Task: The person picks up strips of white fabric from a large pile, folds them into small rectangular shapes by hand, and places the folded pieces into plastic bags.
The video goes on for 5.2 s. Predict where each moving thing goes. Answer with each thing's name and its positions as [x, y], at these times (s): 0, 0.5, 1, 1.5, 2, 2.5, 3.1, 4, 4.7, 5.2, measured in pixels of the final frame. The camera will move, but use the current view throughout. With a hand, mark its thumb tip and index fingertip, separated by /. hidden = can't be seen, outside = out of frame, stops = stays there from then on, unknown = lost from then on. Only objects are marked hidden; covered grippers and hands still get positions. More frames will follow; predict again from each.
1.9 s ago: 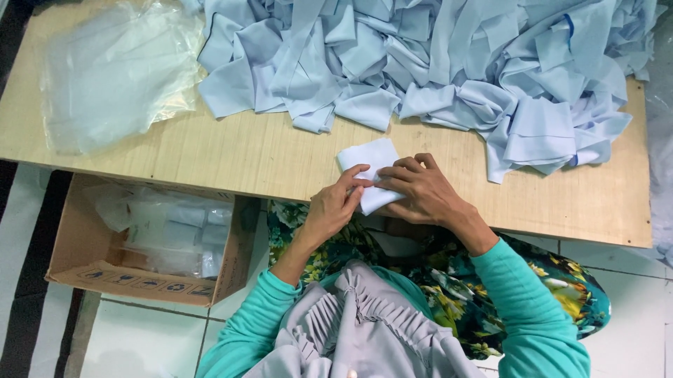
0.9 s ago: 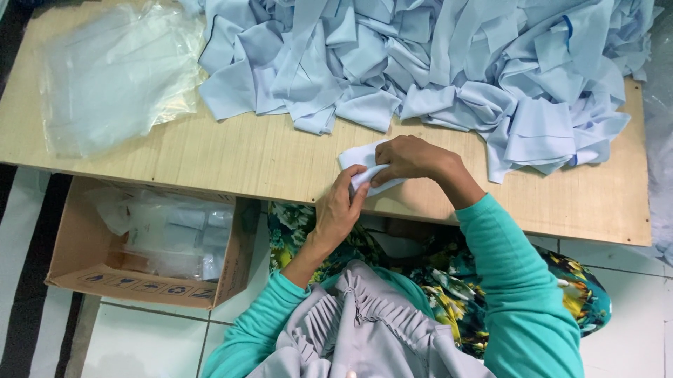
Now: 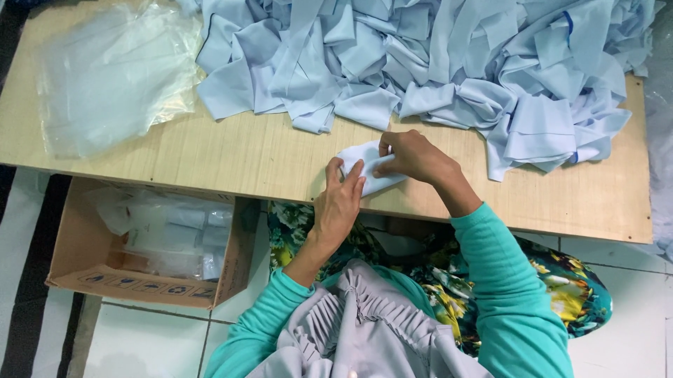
small folded white fabric strip: [370, 168] [370, 167] [364, 165] [363, 164] [364, 156] [368, 152] [364, 145] [238, 138] [225, 95] [220, 103]
left hand: [364, 179]/[359, 164] [363, 179]/[337, 177] [359, 182]/[361, 176] [361, 191]/[360, 171] [356, 162]/[346, 145] [358, 167]/[356, 148] [347, 161]/[348, 141] [248, 158]/[231, 140] [171, 115]/[148, 99] [175, 95]/[176, 96]
right hand: [379, 171]/[385, 157] [383, 173]/[386, 152] [376, 175]/[371, 165] [376, 186]/[373, 172] [373, 154]/[370, 140] [365, 149]/[361, 139] [383, 134]/[375, 124] [234, 132]/[247, 140] [226, 102]/[231, 106] [219, 108]/[226, 112]

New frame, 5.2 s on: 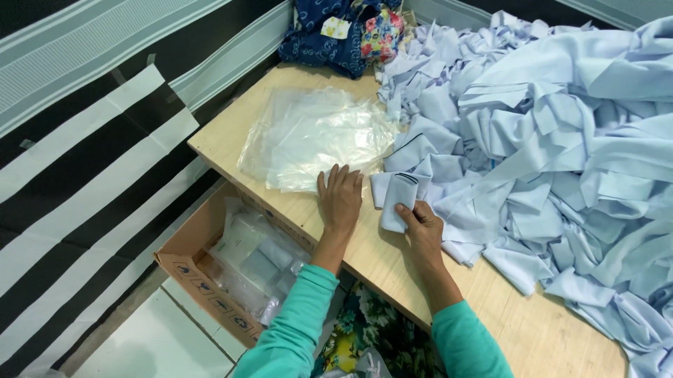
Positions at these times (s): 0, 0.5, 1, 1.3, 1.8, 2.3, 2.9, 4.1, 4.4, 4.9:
small folded white fabric strip: [400, 202] [444, 217] [517, 269] [560, 324] [554, 332] [575, 348] [550, 339] [506, 311] [501, 307] [484, 285]
clear plastic bag: [331, 152] [415, 204] [446, 304] [427, 264] [420, 259] [436, 269] [448, 275] [450, 275] [446, 275] [442, 273]
left hand: [362, 175]/[357, 173] [396, 206]/[401, 203] [426, 334]/[413, 322] [414, 262]/[406, 264] [487, 268]/[475, 251] [492, 302]/[488, 296] [495, 299]/[490, 298] [499, 313]/[497, 308] [497, 313]/[494, 307] [496, 310]/[492, 305]
right hand: [397, 205]/[399, 209] [443, 224]/[442, 226] [517, 276]/[519, 272] [559, 330]/[560, 323] [552, 341]/[555, 338] [578, 352]/[567, 342] [564, 349]/[551, 345] [510, 332]/[509, 321] [510, 336]/[517, 325] [507, 320]/[503, 306]

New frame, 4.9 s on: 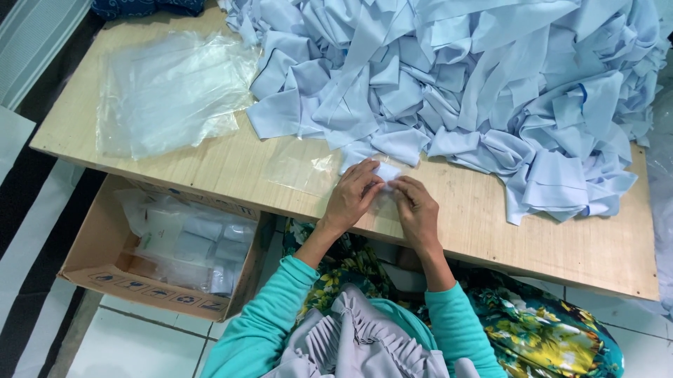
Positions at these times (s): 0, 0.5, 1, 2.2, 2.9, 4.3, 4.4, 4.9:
small folded white fabric strip: [374, 170] [337, 153] [319, 149] [292, 147] stops
clear plastic bag: [332, 173] [327, 170] [321, 166] [311, 169] [319, 168] stops
long white fabric strip: hidden hidden hidden hidden hidden outside outside [620, 143]
crumpled white fabric strip with blue edge: [497, 151] [497, 151] [497, 151] [497, 151] [498, 151] [468, 120] [458, 111] [459, 106]
loosely folded wide white fabric strip: [556, 183] [556, 183] [556, 183] [556, 183] [607, 195] [619, 192] stops
left hand: [384, 186]/[381, 183] [384, 185]/[381, 182] [370, 176]/[375, 158] [374, 168]/[352, 136] [499, 183]/[508, 173] [449, 124]/[448, 119] [434, 113]/[439, 99] [469, 133]/[466, 107]
right hand: [396, 191]/[390, 180] [404, 159]/[406, 142] [375, 171]/[390, 145] [495, 191]/[491, 177] [621, 208]/[655, 201] [513, 128]/[511, 114] [548, 121]/[570, 107] [538, 142]/[546, 145]

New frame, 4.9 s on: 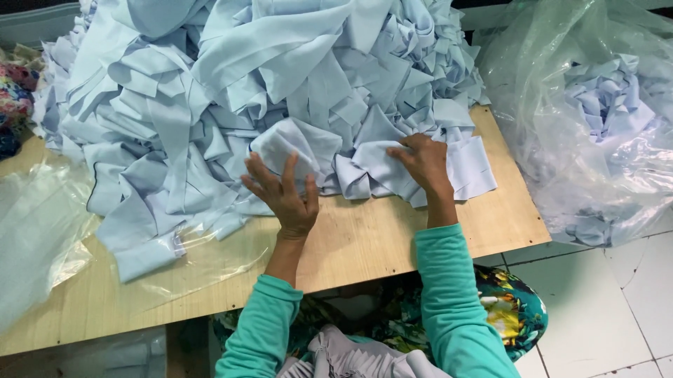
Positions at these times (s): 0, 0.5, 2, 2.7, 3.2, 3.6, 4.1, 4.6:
long white fabric strip: [387, 168] [374, 158] [327, 153] [357, 164] [353, 193] [342, 239] [343, 235] [345, 255]
crumpled white fabric strip with blue edge: [294, 150] [299, 161] stops
left hand: [310, 174]/[293, 154] [352, 194]/[326, 155] [263, 161]/[271, 166] [270, 161]/[269, 158] [255, 167]/[256, 162] [258, 151]/[255, 148] [278, 195]/[255, 183] [278, 192]/[275, 185]
right hand: [388, 146]/[398, 145] [400, 134]/[392, 139] [445, 121]/[465, 103] [493, 128]/[512, 115] [516, 146]/[528, 139] [519, 164]/[526, 156] [459, 187]/[488, 162] [477, 198]/[478, 190]

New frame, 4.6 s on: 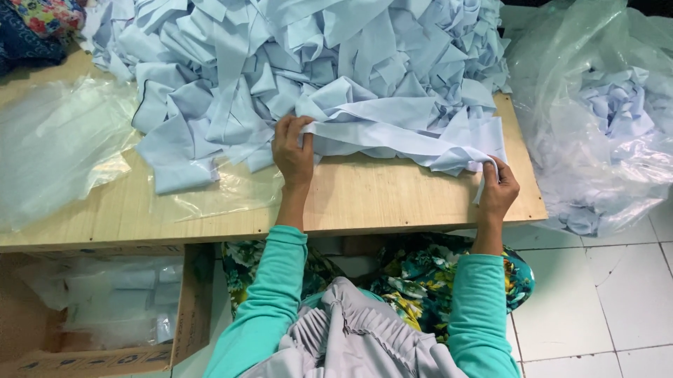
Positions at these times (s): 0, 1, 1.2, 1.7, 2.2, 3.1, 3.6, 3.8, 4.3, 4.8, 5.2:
long white fabric strip: [397, 141] [409, 180] [409, 190] [421, 189] [415, 197] [403, 192] [367, 195] [364, 199] stops
left hand: [310, 129]/[310, 120] [275, 174]/[276, 175] [287, 173]/[288, 174] [297, 172]/[300, 172] [292, 182]/[296, 175] [299, 180]/[296, 177] [296, 176]/[295, 179] [293, 176]/[294, 179] [302, 205]/[290, 205] [295, 200]/[290, 203] [298, 197]/[293, 200]
right hand: [487, 164]/[489, 157] [547, 194]/[549, 187] [537, 192]/[537, 193] [547, 205]/[559, 188] [529, 201]/[541, 186] [497, 171]/[509, 152] [329, 206]/[317, 186] [324, 203]/[316, 177] [428, 193]/[430, 187] stops

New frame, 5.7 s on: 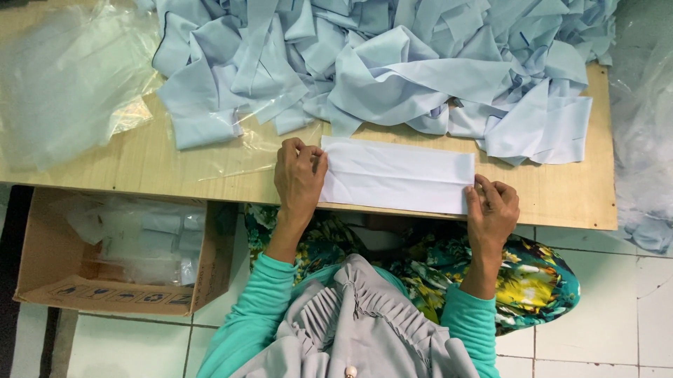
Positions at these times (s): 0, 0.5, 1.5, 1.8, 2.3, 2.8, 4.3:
long white fabric strip: [396, 175] [392, 175] [392, 175] [394, 175] [398, 175] [406, 181] [418, 183]
left hand: [322, 155]/[316, 157] [327, 152]/[314, 147] [330, 147]/[318, 135] [330, 148]/[322, 143] [335, 145]/[333, 136] [353, 142]/[361, 135] [377, 189]/[370, 183]
right hand: [469, 187]/[479, 176] [458, 170]/[471, 168] [467, 166]/[475, 169] [468, 166]/[477, 164] [414, 173]/[415, 160] [361, 166]/[379, 131] [391, 154]/[381, 150]

